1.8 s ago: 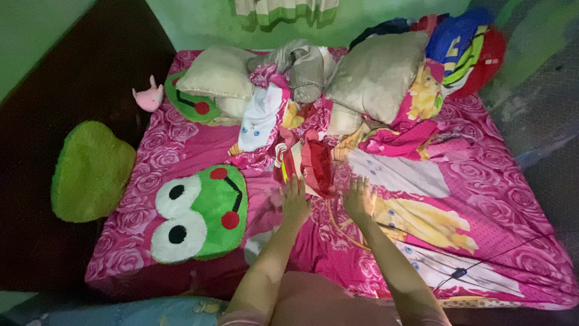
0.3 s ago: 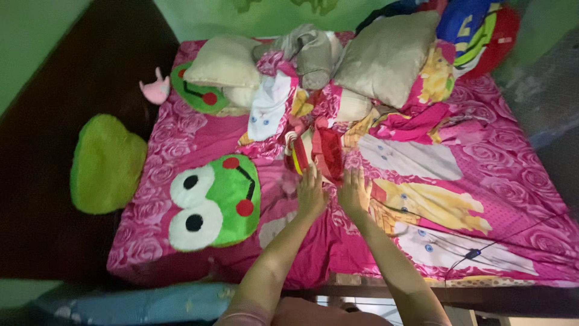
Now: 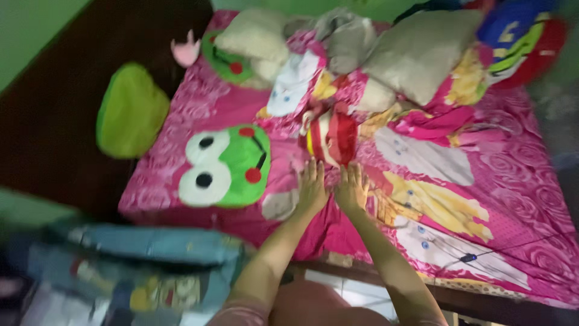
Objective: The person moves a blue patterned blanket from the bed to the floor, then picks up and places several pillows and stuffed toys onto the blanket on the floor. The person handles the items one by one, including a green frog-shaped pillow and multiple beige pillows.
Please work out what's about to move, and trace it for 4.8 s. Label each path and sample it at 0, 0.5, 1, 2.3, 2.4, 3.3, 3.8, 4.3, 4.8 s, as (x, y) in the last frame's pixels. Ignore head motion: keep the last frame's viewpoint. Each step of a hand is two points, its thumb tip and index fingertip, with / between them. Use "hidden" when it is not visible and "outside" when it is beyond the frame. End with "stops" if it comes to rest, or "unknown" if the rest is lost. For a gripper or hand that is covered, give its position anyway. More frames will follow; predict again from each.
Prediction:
blue cartoon-print padded blanket: (145, 267) (145, 267) (159, 268) (147, 270) (143, 273) outside outside outside outside
left hand: (331, 187)/(320, 162) (282, 221)/(258, 197) (204, 275)/(185, 255) (184, 315)/(179, 307) (179, 320)/(173, 315) outside outside outside outside
right hand: (336, 185)/(345, 165) (287, 220)/(285, 199) (205, 269)/(206, 252) (235, 260)/(249, 244) (231, 262)/(241, 250) (187, 323)/(194, 312) outside outside outside

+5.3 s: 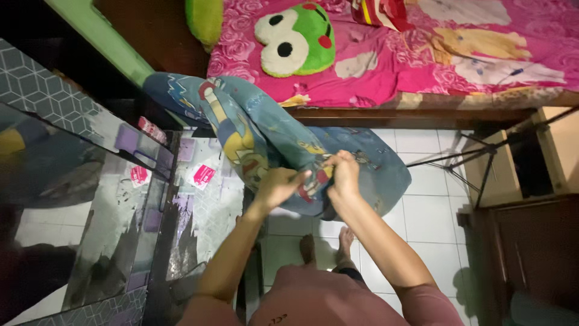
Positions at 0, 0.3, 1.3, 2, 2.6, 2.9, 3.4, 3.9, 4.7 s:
blue cartoon-print padded blanket: (285, 152) (295, 166) (301, 193) (316, 228) (374, 288) outside outside outside outside
left hand: (307, 177)/(294, 192) (315, 192)/(302, 204) (304, 232)/(297, 243) (319, 273)/(305, 280) outside outside outside outside (337, 290)/(324, 292)
right hand: (329, 165)/(338, 158) (340, 185)/(347, 180) (335, 236)/(341, 236) (348, 286)/(353, 282) outside outside outside outside outside

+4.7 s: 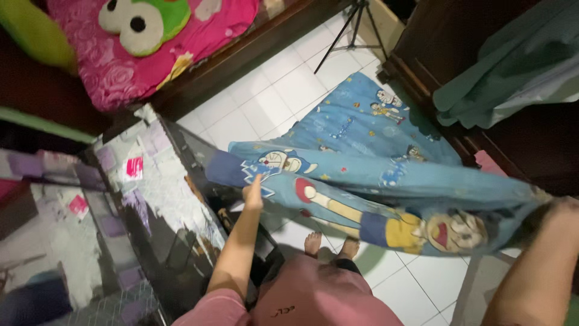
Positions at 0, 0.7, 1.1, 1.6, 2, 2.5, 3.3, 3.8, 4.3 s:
blue cartoon-print padded blanket: (366, 186) (390, 189) (365, 185) (321, 195) (308, 214) (306, 205) (359, 142) stops
left hand: (261, 171)/(258, 182) (305, 128)/(300, 135) (297, 138)/(293, 150) (283, 145)/(286, 147) (284, 169)/(288, 170) (280, 179)/(284, 180) (268, 136)/(273, 136) (257, 70)/(261, 68) (186, 9)/(189, 9)
right hand: (562, 185)/(561, 187) (340, 199)/(367, 167) (351, 193)/(377, 176) (303, 236)/(333, 233) (280, 273)/(310, 277) (264, 239)/(267, 271) (266, 159)/(285, 166) (258, 76)/(272, 66) (187, 19)/outside

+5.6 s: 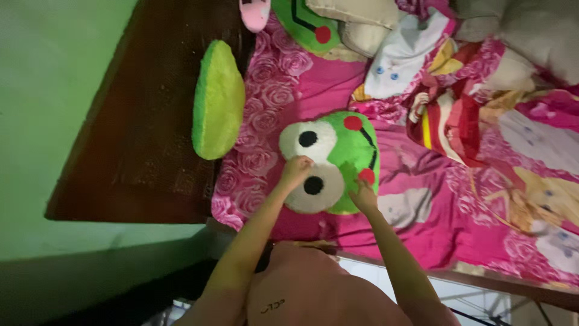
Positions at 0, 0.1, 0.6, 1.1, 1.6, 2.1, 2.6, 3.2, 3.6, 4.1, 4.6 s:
green frog-face pillow: (329, 163) (329, 163) (336, 163) (334, 167) (339, 185) (358, 264) outside outside outside outside outside
green frog-face pillow: (218, 100) (218, 100) (218, 100) (230, 112) (260, 124) (323, 185) outside outside outside outside outside
left hand: (311, 164)/(310, 162) (295, 149)/(296, 148) (233, 131)/(219, 111) (223, 147)/(212, 144) (269, 142)/(262, 134) (337, 192)/(341, 181) outside outside outside outside outside
right hand: (347, 191)/(355, 175) (340, 185)/(349, 170) (315, 179)/(327, 183) (309, 186)/(311, 188) (340, 212)/(341, 207) (381, 309)/(384, 304) outside outside outside outside outside

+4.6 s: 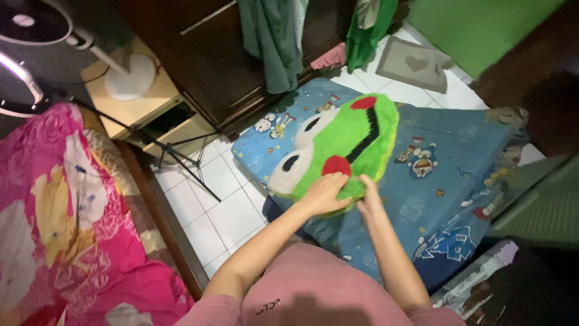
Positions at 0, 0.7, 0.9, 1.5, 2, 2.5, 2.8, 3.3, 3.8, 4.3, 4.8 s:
green frog-face pillow: (337, 152) (342, 168) stops
left hand: (345, 198)/(343, 185) (241, 216)/(234, 208) (198, 254)/(189, 249) outside outside outside outside outside outside outside outside
right hand: (361, 174)/(354, 174) (266, 204)/(260, 193) (222, 229)/(212, 221) outside outside outside outside outside outside outside outside

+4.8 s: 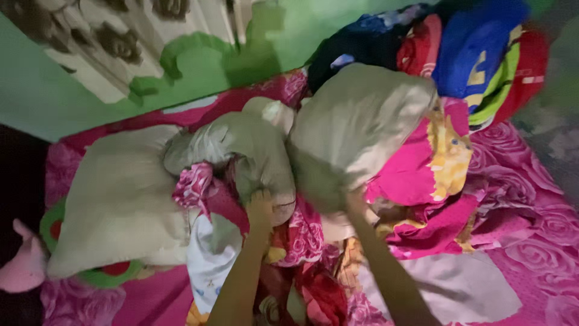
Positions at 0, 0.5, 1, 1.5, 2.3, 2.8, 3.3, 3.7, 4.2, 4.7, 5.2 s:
beige satin square pillow: (357, 131) (362, 152) (359, 154) (362, 286) outside outside outside outside outside outside outside
grey bolster pillow: (246, 149) (249, 158) (251, 193) (251, 207) (248, 195) (248, 195) (248, 195) (248, 195) hidden hidden hidden
left hand: (275, 202)/(267, 188) (270, 225)/(268, 218) (242, 273)/(240, 266) (218, 250)/(209, 234) outside/(248, 315) outside outside outside unknown
right hand: (343, 185)/(354, 185) (351, 207)/(352, 207) (334, 218)/(338, 213) (301, 316)/(310, 299) outside outside outside outside outside unknown

